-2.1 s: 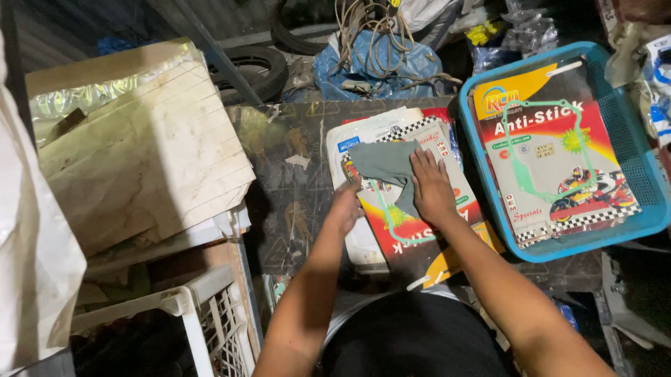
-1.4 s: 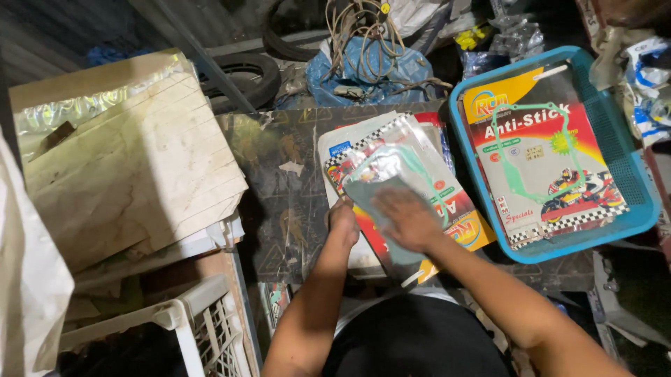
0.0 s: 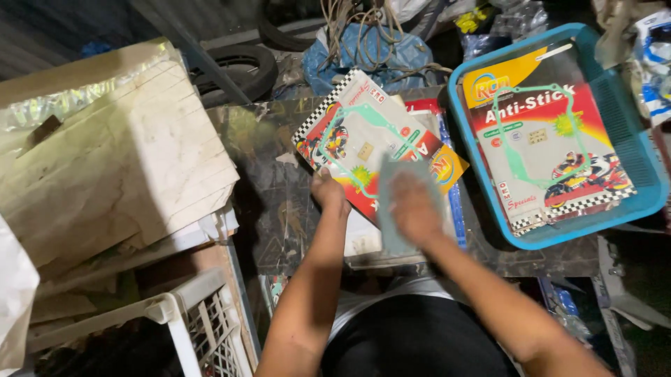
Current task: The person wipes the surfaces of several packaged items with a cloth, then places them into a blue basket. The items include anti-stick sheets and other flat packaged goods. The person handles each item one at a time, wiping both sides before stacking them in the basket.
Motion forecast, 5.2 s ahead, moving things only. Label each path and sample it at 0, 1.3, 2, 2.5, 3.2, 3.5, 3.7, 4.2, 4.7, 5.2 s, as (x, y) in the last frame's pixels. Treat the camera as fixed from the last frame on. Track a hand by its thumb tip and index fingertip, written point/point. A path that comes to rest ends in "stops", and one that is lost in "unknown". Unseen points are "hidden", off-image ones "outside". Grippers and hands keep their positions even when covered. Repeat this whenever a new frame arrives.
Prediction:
grey-green cloth: (404, 201) (435, 198) (506, 211) (506, 211) (506, 211) (506, 211) (506, 211) (468, 202) (423, 193) (397, 173)
Anti-Stick gasket pack with checkered edge: (375, 150) (330, 122) (457, 101) (493, 175) (528, 141) (531, 147) (525, 150) (543, 126) stops
white gasket pack with green apple logo: (362, 232) (362, 232) (362, 232) (362, 232) (362, 232) (362, 232) (362, 232) (362, 232) (377, 168) (370, 156)
left hand: (322, 168)/(326, 166) (314, 147)/(304, 145) (477, 161)/(477, 176) (448, 152)/(452, 157) (526, 173)/(500, 176) (528, 184)/(517, 179) (506, 191)/(501, 185) (380, 207)/(364, 197) (387, 218)/(390, 191) (380, 224)/(363, 175)
right hand: (393, 205)/(393, 180) (416, 214)/(418, 213) (475, 183)/(464, 187) (593, 162)/(579, 168) (614, 125)/(621, 94) (565, 154)/(559, 138) (541, 162)/(537, 148) (433, 221)/(423, 190) (415, 208)/(412, 179) (394, 194)/(389, 164)

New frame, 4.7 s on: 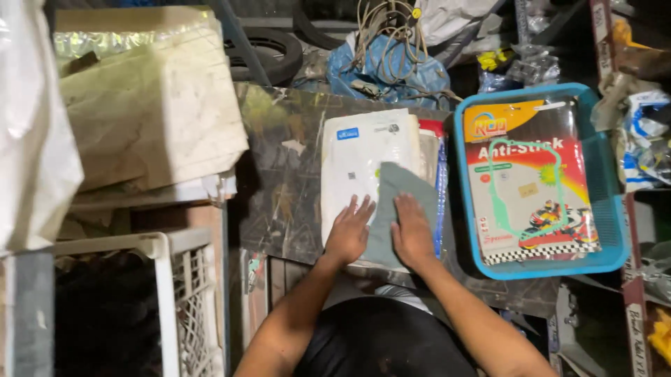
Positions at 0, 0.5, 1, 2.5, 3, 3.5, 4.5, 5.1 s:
grey-green cloth: (401, 209) (383, 187) (371, 199) (342, 169) (352, 190) (368, 127) (399, 219) (408, 230)
white gasket pack with green apple logo: (365, 178) (362, 166) (362, 166) (362, 166) (362, 166) (362, 166) (367, 182) (381, 167)
left hand: (366, 227)/(374, 203) (358, 232)/(352, 183) (350, 227)/(351, 178) (346, 225)/(330, 168) (330, 202)/(324, 173) (336, 202)/(332, 174) (368, 196)/(347, 184) (374, 160)/(370, 163)
right hand: (393, 223)/(396, 196) (377, 206)/(379, 177) (365, 228)/(369, 200) (346, 196)/(341, 173) (349, 222)/(344, 198) (366, 150)/(367, 126) (404, 207)/(408, 195) (385, 213)/(394, 188)

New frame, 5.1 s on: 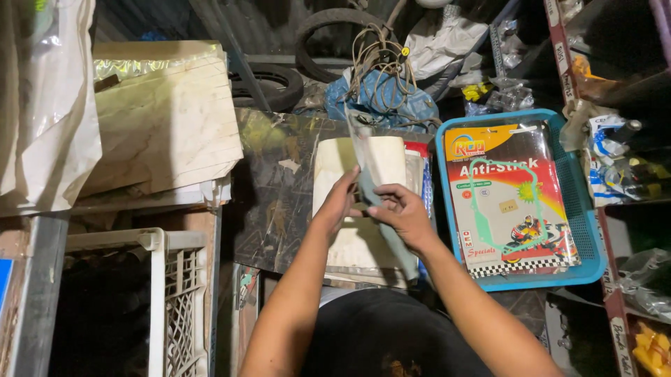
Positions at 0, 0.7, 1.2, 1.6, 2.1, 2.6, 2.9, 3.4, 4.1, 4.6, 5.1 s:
grey-green cloth: (386, 222) (374, 180) (358, 164) (335, 153) (365, 163) (364, 183) (364, 212) (396, 200) (405, 221) (407, 222) (408, 248)
white gasket pack with green apple logo: (367, 173) (387, 205) (386, 201) (386, 201) (386, 201) (386, 201) (386, 201) (386, 201) (386, 201) (378, 222) (353, 190)
left hand: (359, 165)/(358, 170) (349, 223)/(349, 197) (354, 223)/(343, 178) (356, 233)/(345, 172) (354, 225)/(346, 190) (351, 227)/(345, 180) (348, 228)/(346, 182) (343, 229)/(343, 183) (340, 233)/(341, 188) (360, 219)/(344, 205) (324, 189)/(321, 186)
right hand: (370, 213)/(379, 192) (388, 206)/(400, 179) (355, 185)/(363, 163) (342, 174)/(346, 159) (362, 187)/(366, 165) (367, 209)/(376, 189) (368, 246)/(364, 221) (389, 232)/(398, 208) (391, 249)/(389, 224) (399, 221)/(405, 205) (400, 230)/(396, 229)

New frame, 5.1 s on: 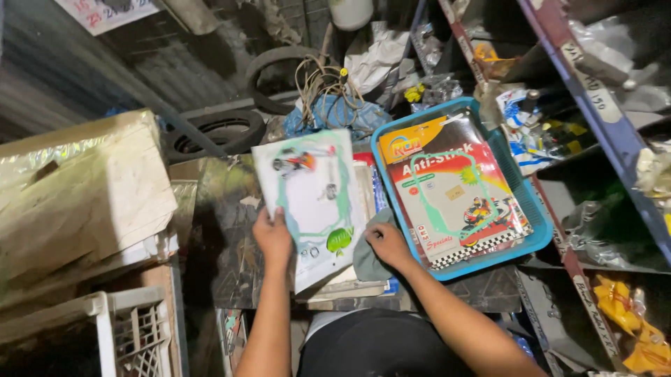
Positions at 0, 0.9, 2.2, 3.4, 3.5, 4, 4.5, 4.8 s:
grey-green cloth: (373, 249) (350, 252) (353, 198) (327, 238) (335, 234) (366, 218) (365, 207) (351, 197)
white gasket pack with green apple logo: (310, 204) (420, 160) (457, 178) stops
red gasket pack with stained cream back: (354, 215) (354, 215) (354, 215) (317, 208) (323, 207) (346, 204) stops
left hand: (280, 209)/(278, 206) (402, 188)/(388, 185) (332, 258)/(314, 222) (300, 236)/(284, 227) (305, 239)/(289, 229) (328, 231)/(319, 225) stops
right hand: (368, 233)/(366, 232) (498, 195)/(473, 193) (341, 218)/(341, 194) (324, 267)/(328, 262) (331, 255)/(339, 252) (355, 222)/(360, 218) (357, 206)/(368, 182) (336, 222)/(330, 200)

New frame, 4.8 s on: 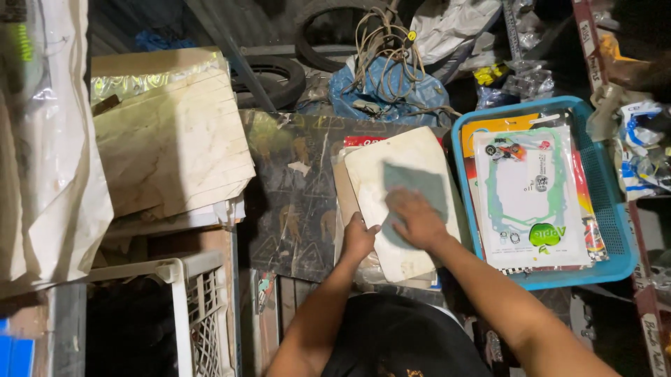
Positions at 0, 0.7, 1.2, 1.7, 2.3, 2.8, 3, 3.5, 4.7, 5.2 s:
grey-green cloth: (414, 199) (372, 167) (378, 170) (417, 199) (394, 236) (402, 237) (432, 220) (439, 212) (399, 192) (421, 201)
red gasket pack with stained cream back: (404, 202) (404, 200) (409, 198) (408, 202) (406, 202) (403, 206) (395, 206) (376, 191) (407, 207) (406, 202)
left hand: (377, 226)/(365, 220) (382, 226)/(371, 220) (382, 226)/(372, 220) (375, 222)/(370, 220) (365, 223)/(368, 217) (364, 220)/(365, 222) (360, 214)/(358, 213) (329, 183)/(331, 178) (370, 197)/(368, 189) (377, 249)/(372, 215)
right hand: (391, 221)/(388, 197) (357, 187)/(357, 163) (366, 192)/(361, 171) (397, 209)/(409, 188) (381, 268)/(375, 241) (385, 262)/(381, 233) (430, 220)/(441, 202) (443, 216)/(440, 207) (383, 222)/(373, 204) (399, 231)/(407, 206)

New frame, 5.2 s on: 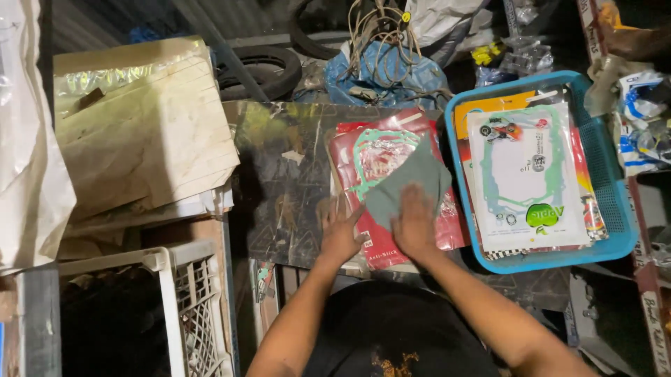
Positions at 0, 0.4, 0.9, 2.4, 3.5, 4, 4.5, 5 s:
grey-green cloth: (411, 186) (421, 179) (412, 172) (421, 189) (359, 176) (381, 218) (389, 223) (375, 224)
left hand: (370, 237)/(363, 204) (369, 239)/(362, 193) (369, 235)/(356, 190) (371, 235)/(351, 186) (357, 210)/(349, 204) (362, 228)/(351, 187) (360, 232)/(350, 194) (354, 233)/(342, 193)
right hand: (391, 219)/(398, 193) (413, 198)/(425, 173) (391, 213)/(393, 187) (406, 226)/(412, 202) (353, 209)/(350, 187) (384, 249)/(380, 226) (385, 258)/(376, 234) (381, 254)/(369, 235)

